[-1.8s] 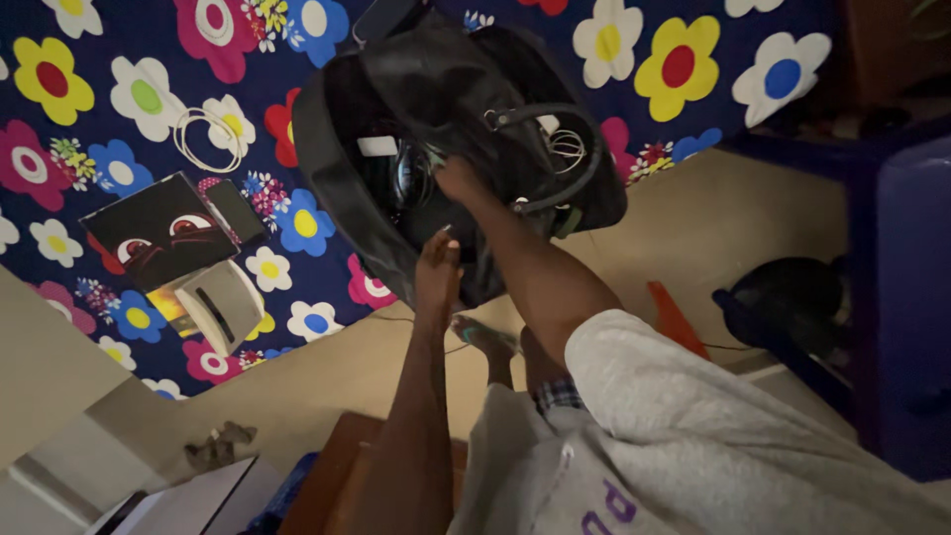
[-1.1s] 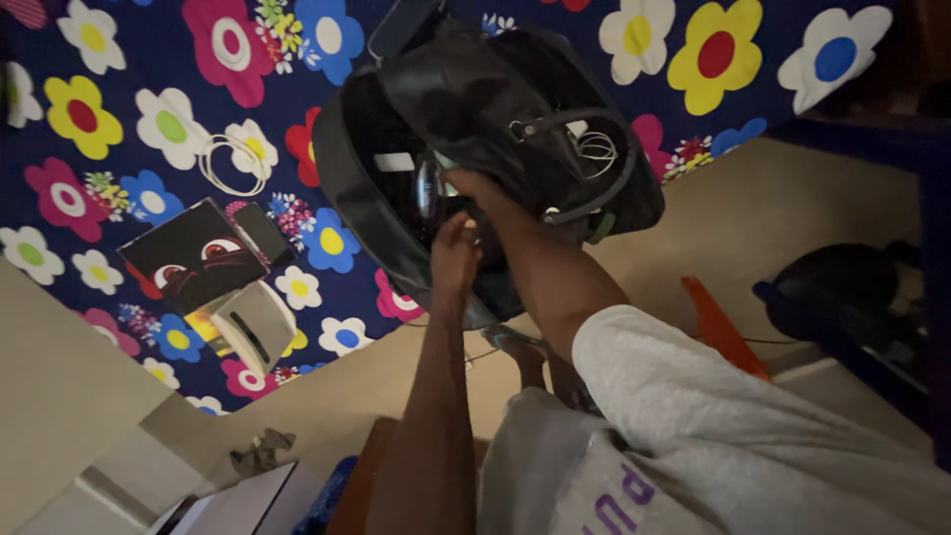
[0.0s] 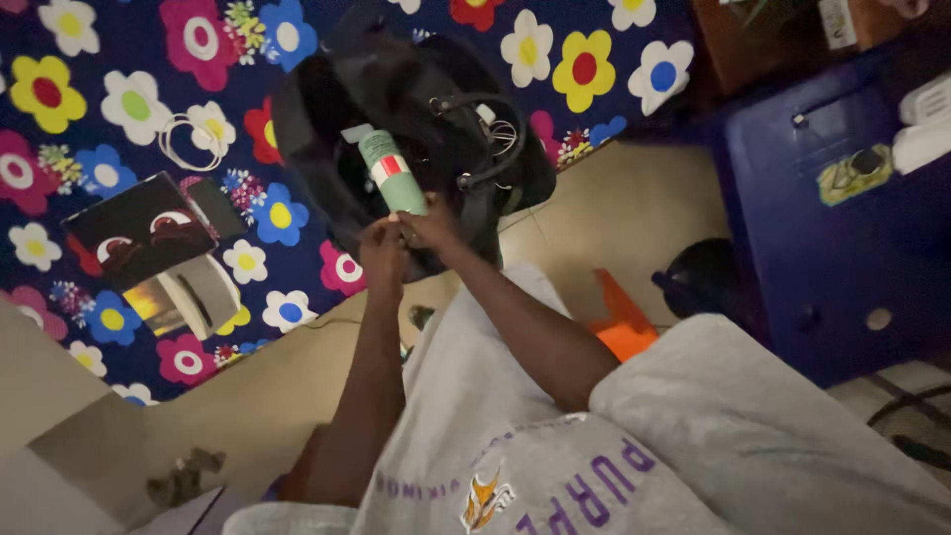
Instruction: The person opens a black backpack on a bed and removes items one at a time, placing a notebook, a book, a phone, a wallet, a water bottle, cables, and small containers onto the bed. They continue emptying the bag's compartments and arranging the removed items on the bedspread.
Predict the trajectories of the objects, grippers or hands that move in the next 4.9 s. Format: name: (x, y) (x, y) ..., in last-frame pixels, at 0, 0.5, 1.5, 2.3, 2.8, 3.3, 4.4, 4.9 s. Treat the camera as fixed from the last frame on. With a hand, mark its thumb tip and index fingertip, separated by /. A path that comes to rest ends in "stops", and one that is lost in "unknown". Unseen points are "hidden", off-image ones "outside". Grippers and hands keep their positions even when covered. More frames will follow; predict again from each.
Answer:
green bottle with label: (394, 175) (327, 229) (203, 322) (208, 304) (231, 268) (243, 234) (274, 245) (274, 245)
left hand: (396, 219)/(404, 223) (306, 210)/(289, 199) (242, 327)/(184, 316) (215, 317)/(183, 305) (232, 275)/(217, 266) (241, 239)/(230, 235) (278, 257)/(287, 253) (323, 216)/(320, 206)
right hand: (396, 214)/(422, 197) (344, 285)/(361, 241) (202, 357)/(194, 310) (201, 332)/(197, 288) (226, 283)/(229, 247) (236, 239)/(246, 225) (274, 258)/(277, 245) (336, 195)/(336, 194)

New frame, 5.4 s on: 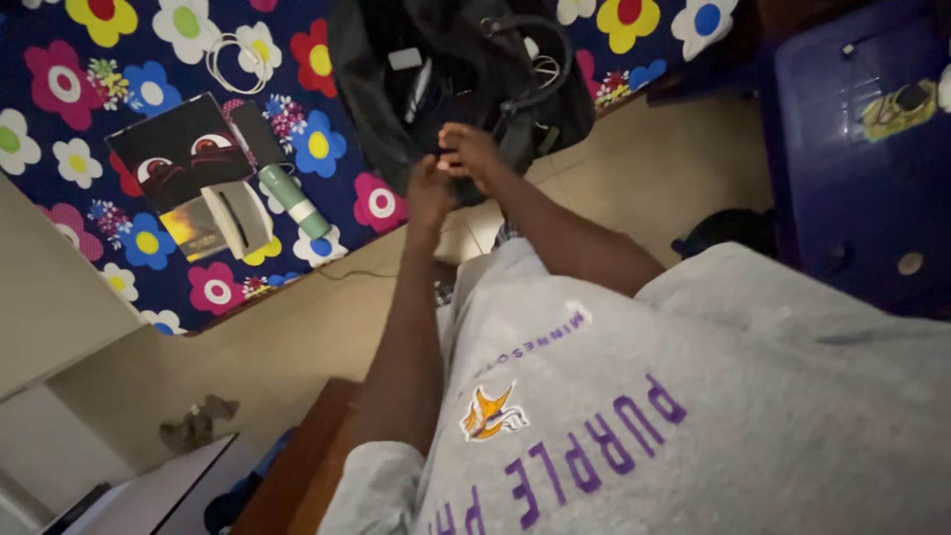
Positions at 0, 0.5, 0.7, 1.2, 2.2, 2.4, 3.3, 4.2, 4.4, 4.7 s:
black leather bag: (458, 82) (443, 66) (439, 66) (447, 58) (460, 52) stops
black charger with cable: hidden hidden hidden hidden (419, 54) (420, 60) (411, 64) (328, 202) (333, 213) (350, 211)
left hand: (444, 156)/(437, 147) (465, 116)/(458, 102) (459, 97)/(450, 86) (450, 71)/(440, 71) (434, 78)/(406, 75) (427, 78)/(429, 88) (391, 75)/(395, 59) (316, 191)/(333, 205) (333, 212)/(343, 218) (350, 222)/(358, 233)
right hand: (445, 131)/(442, 122) (426, 88)/(443, 69) (422, 72)/(434, 60) (403, 90)/(424, 85) (431, 113)/(422, 112) (436, 130)/(428, 117) (473, 79)/(471, 76) (324, 140)/(323, 191) (307, 168)/(317, 197) (330, 180)/(329, 194)

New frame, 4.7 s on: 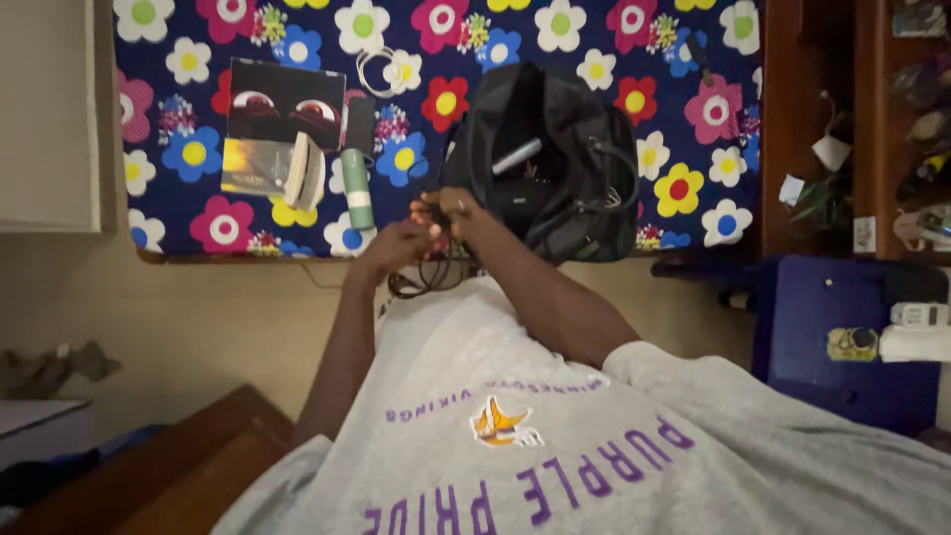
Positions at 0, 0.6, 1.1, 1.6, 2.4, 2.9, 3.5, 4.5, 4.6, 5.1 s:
black leather bag: (542, 160) (542, 160) (542, 160) (542, 160) (542, 160) (542, 160) (542, 160) (562, 166) (563, 163) (565, 157)
black charger with cable: (434, 235) (382, 161) (397, 130) (401, 131) (440, 139) stops
silver spray bottle: (516, 155) (516, 155) (516, 155) (516, 155) (516, 155) (516, 155) (516, 155) (509, 164) (506, 160) (520, 135)
left hand: (432, 243)/(428, 255) (365, 141)/(387, 159) (391, 120)/(398, 126) (391, 130)/(397, 136) (496, 199)/(495, 212) (567, 199)/(567, 200) (546, 213)/(545, 212) (551, 152)/(546, 150) (551, 153)/(546, 151) (536, 160)/(526, 157)
right hand: (421, 202)/(412, 212) (384, 181)/(386, 159) (395, 160)/(403, 140) (403, 171)/(417, 156) (503, 216)/(502, 205) (563, 190)/(562, 181) (541, 174)/(551, 167) (519, 144)/(518, 140) (515, 146)/(517, 141) (509, 148)/(522, 138)

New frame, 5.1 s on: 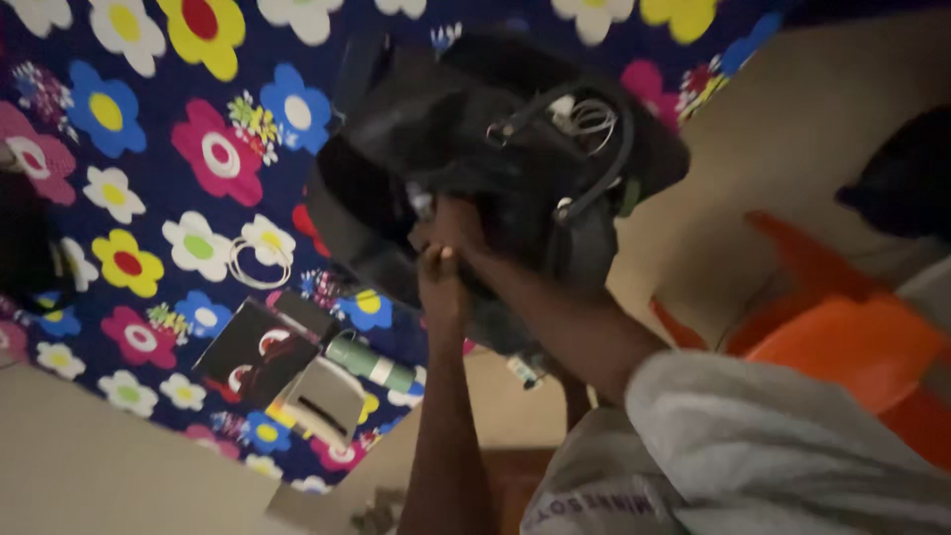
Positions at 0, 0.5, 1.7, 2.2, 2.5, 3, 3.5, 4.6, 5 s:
black leather bag: (490, 178) (504, 203) stops
silver spray bottle: (422, 204) (389, 337) (371, 319) (367, 316) (356, 323) stops
left hand: (453, 252)/(444, 244) (405, 364)/(406, 336) (393, 345)/(372, 347) (408, 356)/(401, 346) (415, 387)/(409, 376) (461, 391)/(461, 376) (533, 375)/(522, 350) (522, 371)/(515, 348) (533, 322)/(525, 300)
right hand: (425, 232)/(429, 198) (394, 357)/(401, 311) (401, 335)/(392, 319) (397, 338)/(392, 318) (433, 380)/(426, 368) (465, 399)/(461, 389) (539, 330)/(537, 333) (517, 309)/(511, 298) (492, 247)/(497, 244)

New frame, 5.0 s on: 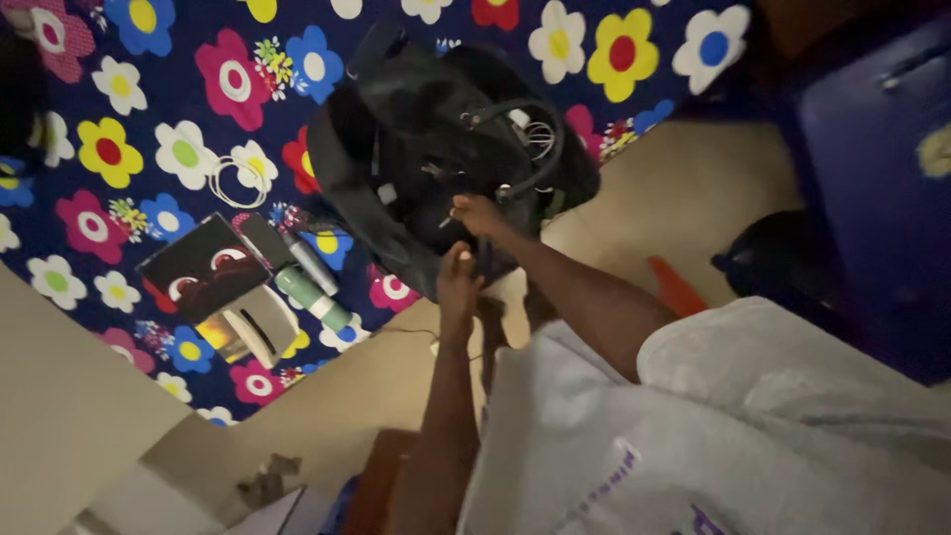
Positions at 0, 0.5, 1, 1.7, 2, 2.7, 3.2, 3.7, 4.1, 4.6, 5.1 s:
black leather bag: (446, 156) (461, 157) (460, 145) (447, 162) (456, 160) (466, 151) (456, 179) stops
slim toothbrush pack: hidden hidden hidden hidden hidden (393, 170) (425, 221) (351, 277) (355, 278) (350, 228) (323, 188)
left hand: (472, 257)/(469, 244) (457, 234)/(452, 228) (433, 209)/(429, 204) (393, 218)/(370, 214) (383, 212)/(358, 212) (397, 211)/(378, 199) (443, 247)/(430, 236) (384, 301)/(390, 294) (371, 318)/(378, 300) (352, 311)/(351, 298) (337, 251)/(338, 237)
right hand: (449, 210)/(454, 210) (427, 202)/(426, 179) (401, 213)/(398, 188) (400, 183)/(401, 153) (374, 185)/(378, 181) (393, 187)/(392, 178) (428, 216)/(422, 209) (388, 299)/(384, 285) (388, 304)/(377, 291) (367, 255)/(360, 248) (330, 226)/(327, 214)

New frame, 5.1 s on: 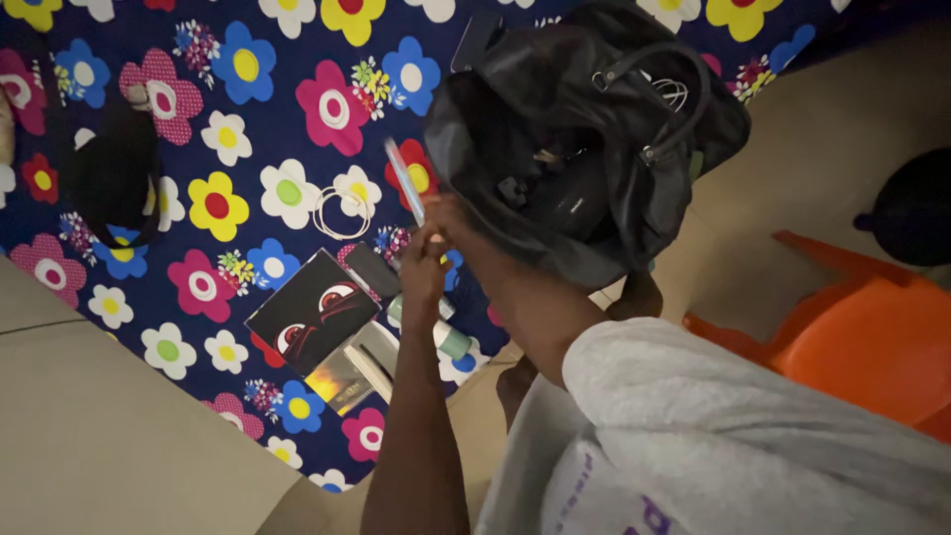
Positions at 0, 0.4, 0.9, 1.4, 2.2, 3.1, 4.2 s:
slim toothbrush pack: (406, 183) (403, 153) stops
black cylindrical speaker with strap: (571, 199) (571, 199) (571, 199) (571, 199) (588, 186) (596, 229) (452, 457)
left hand: (439, 241)/(437, 226) (487, 275)/(486, 261) (594, 222)/(588, 207) (581, 223)/(571, 215) (540, 227)/(526, 222) (518, 294)/(519, 290) (392, 438)/(399, 422)
right hand: (416, 223)/(412, 211) (474, 241)/(471, 225) (571, 193)/(571, 176) (584, 201)/(574, 164) (605, 152)/(604, 145) (613, 163)/(620, 122) (509, 328)/(520, 289)

